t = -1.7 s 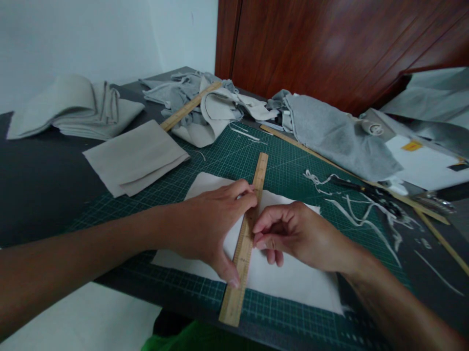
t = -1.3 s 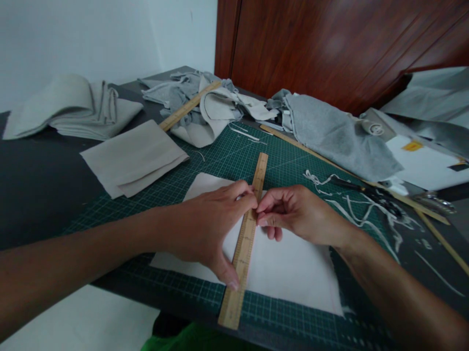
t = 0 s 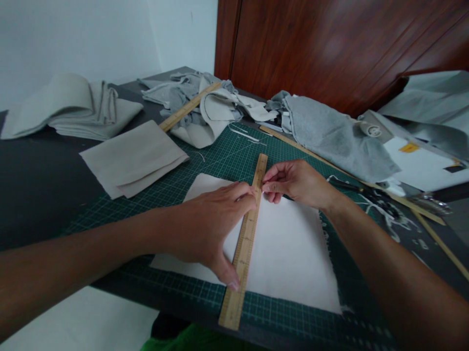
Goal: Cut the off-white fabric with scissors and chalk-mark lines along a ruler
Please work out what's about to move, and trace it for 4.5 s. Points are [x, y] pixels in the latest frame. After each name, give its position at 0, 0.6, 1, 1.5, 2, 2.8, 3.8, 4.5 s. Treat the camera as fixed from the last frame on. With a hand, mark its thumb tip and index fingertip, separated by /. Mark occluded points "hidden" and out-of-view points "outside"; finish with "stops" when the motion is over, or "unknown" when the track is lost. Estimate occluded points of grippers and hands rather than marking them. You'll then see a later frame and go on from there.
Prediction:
pink tailor's chalk: [263, 187] [273, 190] [254, 286] [252, 281] [256, 247] [264, 188] [367, 229] [372, 229]
left hand: [237, 286]/[255, 215] [237, 286]/[255, 214] [240, 288]/[255, 218] [239, 284]/[256, 216] [238, 286]/[253, 223] [239, 287]/[257, 214] [246, 248]/[261, 216] unknown
right hand: [254, 194]/[265, 185] [265, 197]/[277, 188] [241, 306]/[252, 293] [239, 304]/[249, 288] [242, 264]/[253, 247] [254, 196]/[264, 186] [368, 227]/[370, 225] [368, 227]/[363, 220]

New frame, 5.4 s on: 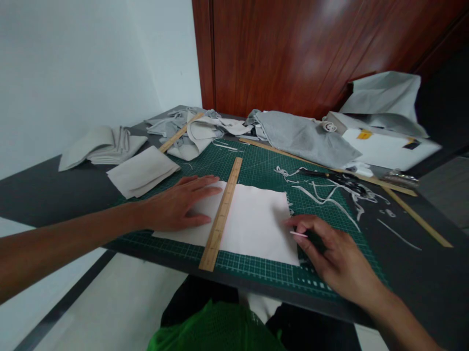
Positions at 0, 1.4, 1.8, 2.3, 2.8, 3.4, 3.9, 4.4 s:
left hand: [208, 216]/[221, 191] [189, 189]/[177, 190] [190, 184]/[183, 188] [190, 183]/[185, 186] [163, 235]/[174, 230] [164, 227]/[169, 234] stops
right hand: [300, 235]/[296, 236] [295, 239]/[298, 248] [294, 239]/[297, 250] [294, 251]/[293, 250] [301, 268]/[295, 272] [302, 262]/[297, 270] [302, 265]/[299, 274] [304, 265]/[301, 274]

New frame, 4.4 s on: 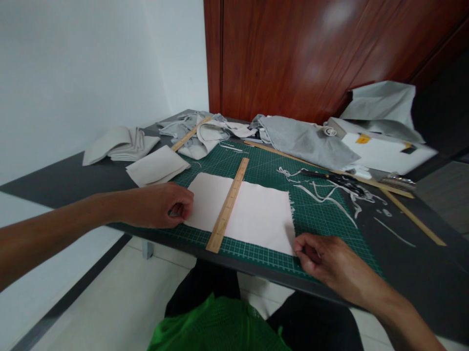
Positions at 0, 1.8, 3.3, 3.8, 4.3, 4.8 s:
left hand: [177, 216]/[181, 222] [198, 202]/[206, 199] [208, 177]/[207, 179] [207, 177]/[207, 179] [206, 176]/[207, 178] [212, 178]/[214, 177]
right hand: [303, 253]/[299, 262] [299, 231]/[294, 232] [282, 192]/[285, 189] [283, 193]/[285, 190] [284, 193]/[286, 189] [289, 187]/[289, 188]

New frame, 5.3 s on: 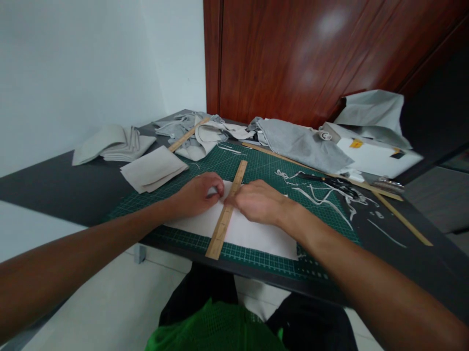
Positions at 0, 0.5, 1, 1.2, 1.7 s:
short wooden ruler: [228, 208] [228, 206] [292, 120] [373, 158] [327, 252]
left hand: [218, 194]/[220, 197] [217, 195]/[220, 196] [217, 194]/[219, 196] [218, 192]/[224, 189] [265, 262]/[272, 254]
right hand: [237, 201]/[231, 208] [230, 200]/[222, 200] [285, 149]/[285, 159] [364, 156]/[374, 174] [334, 247]/[356, 282]

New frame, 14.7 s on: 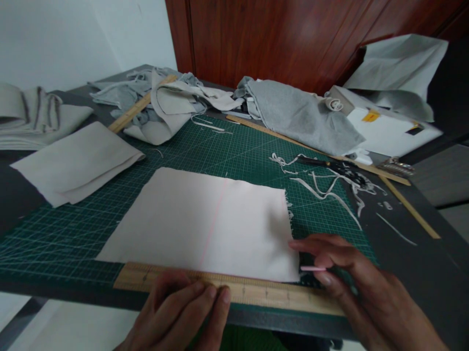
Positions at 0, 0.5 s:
pink tailor's chalk: [313, 269] [318, 285]
right hand: [317, 268]/[304, 259] [326, 287]/[314, 286]

